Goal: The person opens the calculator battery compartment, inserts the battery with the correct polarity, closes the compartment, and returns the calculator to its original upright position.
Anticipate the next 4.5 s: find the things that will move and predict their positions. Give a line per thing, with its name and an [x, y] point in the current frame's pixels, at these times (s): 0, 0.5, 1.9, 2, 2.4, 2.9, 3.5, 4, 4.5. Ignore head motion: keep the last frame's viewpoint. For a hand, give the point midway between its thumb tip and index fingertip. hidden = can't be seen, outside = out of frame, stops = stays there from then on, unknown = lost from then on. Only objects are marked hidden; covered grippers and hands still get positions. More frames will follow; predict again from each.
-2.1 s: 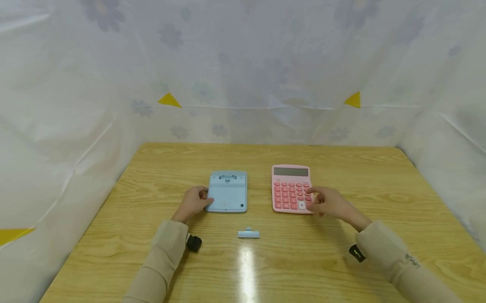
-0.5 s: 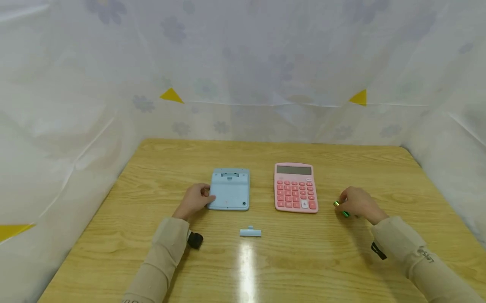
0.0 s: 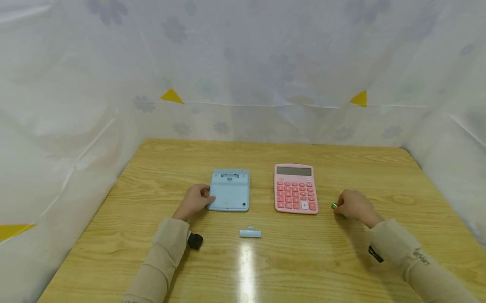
green and gold battery: [339, 210] [332, 201] [307, 185] [304, 184] [295, 181] [287, 180] [278, 175] [271, 175] [261, 172]
right hand: [338, 211] [332, 199] [307, 186] [304, 185] [296, 182] [287, 179] [277, 173] [271, 174] [261, 172]

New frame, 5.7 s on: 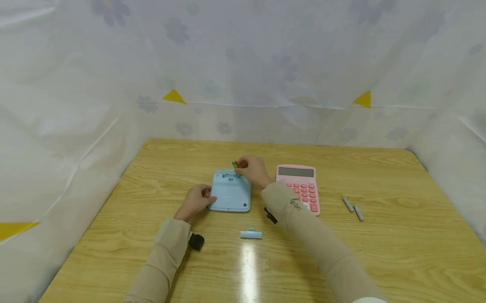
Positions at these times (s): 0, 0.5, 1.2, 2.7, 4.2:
green and gold battery: [236, 167] [232, 167] [229, 172] [228, 175] [227, 176]
right hand: [238, 168] [233, 169] [230, 174] [229, 175] [233, 175]

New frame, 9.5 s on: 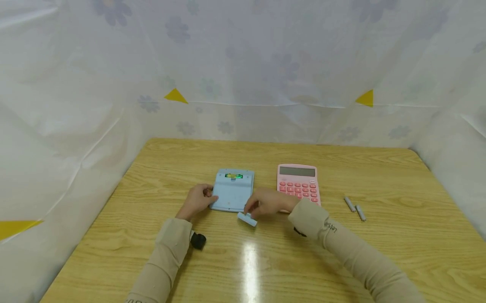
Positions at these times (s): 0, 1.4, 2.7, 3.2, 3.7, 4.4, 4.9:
light blue battery cover: [248, 220] [246, 190] [237, 180] [235, 179] [233, 177] stops
right hand: [249, 216] [247, 189] [237, 175] [235, 175] [234, 177] [237, 176] [241, 176]

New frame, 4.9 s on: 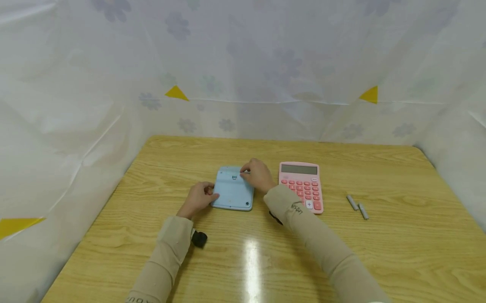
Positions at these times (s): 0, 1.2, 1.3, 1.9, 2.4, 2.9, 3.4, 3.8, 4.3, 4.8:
left hand: [218, 191] [218, 190] [219, 190] [218, 184] [222, 176] [228, 177] [228, 176] [230, 176] [232, 178] [234, 176]
right hand: [243, 174] [251, 178] [251, 179] [253, 186] [253, 186] [252, 186] [252, 182] [254, 178] [253, 175] [252, 171]

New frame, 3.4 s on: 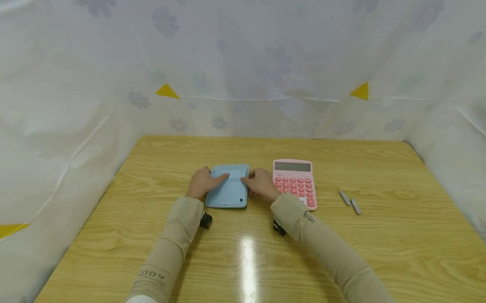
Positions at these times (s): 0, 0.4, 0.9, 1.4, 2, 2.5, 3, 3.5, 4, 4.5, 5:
light blue calculator: [228, 187] [230, 185] [231, 183] [234, 182] [233, 179] [231, 179] [229, 179] [229, 178] [227, 177] [229, 177] [231, 177]
left hand: [221, 175] [223, 175] [225, 177] [228, 175] [227, 171] [226, 168] [227, 164] [227, 163] [226, 162] [227, 162] [230, 163]
right hand: [246, 181] [247, 177] [247, 173] [246, 169] [242, 162] [239, 161] [236, 160] [235, 165] [231, 172] [231, 172] [236, 172]

